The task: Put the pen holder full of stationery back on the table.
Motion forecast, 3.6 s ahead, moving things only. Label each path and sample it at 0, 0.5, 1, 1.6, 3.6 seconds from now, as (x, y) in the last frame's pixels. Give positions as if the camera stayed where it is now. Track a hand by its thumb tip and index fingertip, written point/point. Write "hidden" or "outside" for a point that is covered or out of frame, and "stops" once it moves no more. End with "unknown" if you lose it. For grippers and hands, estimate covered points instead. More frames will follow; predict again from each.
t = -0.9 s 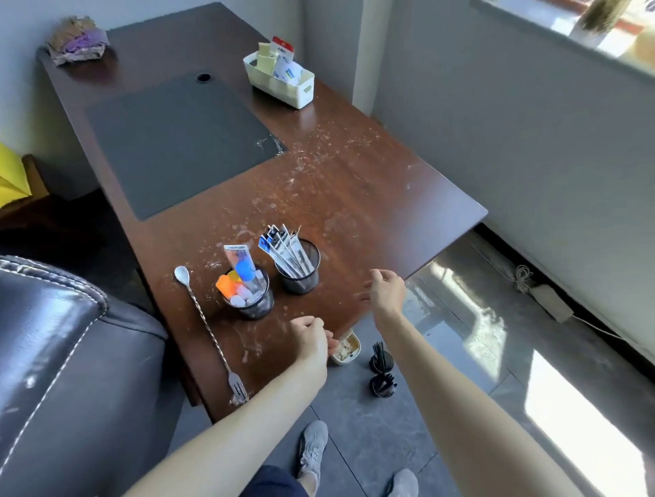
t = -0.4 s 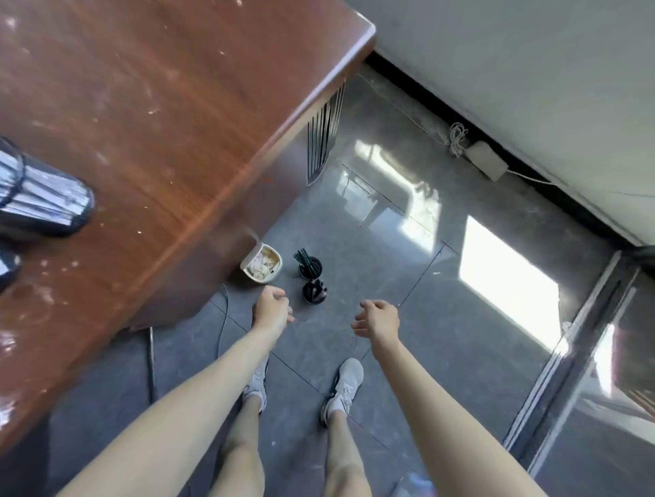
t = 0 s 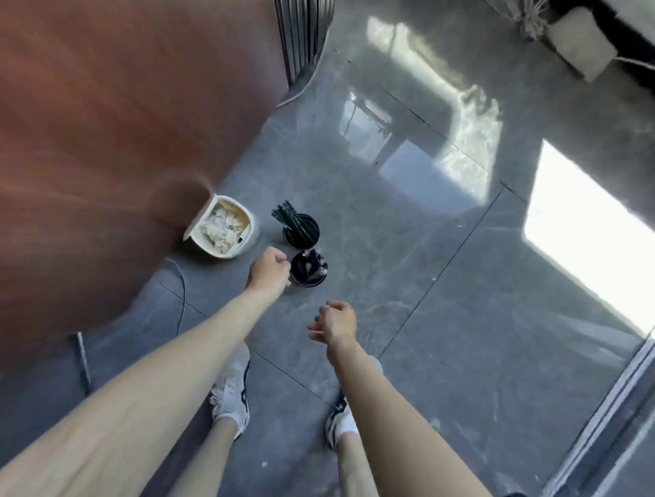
black mesh pen holder with black pens: (308, 268) (310, 268) (370, 286) hidden hidden
left hand: (279, 264)/(285, 258) (291, 239)/(287, 237) (285, 247)/(290, 238) unknown
right hand: (323, 315)/(324, 305) (312, 285)/(314, 274) (376, 298)/(376, 286) unknown

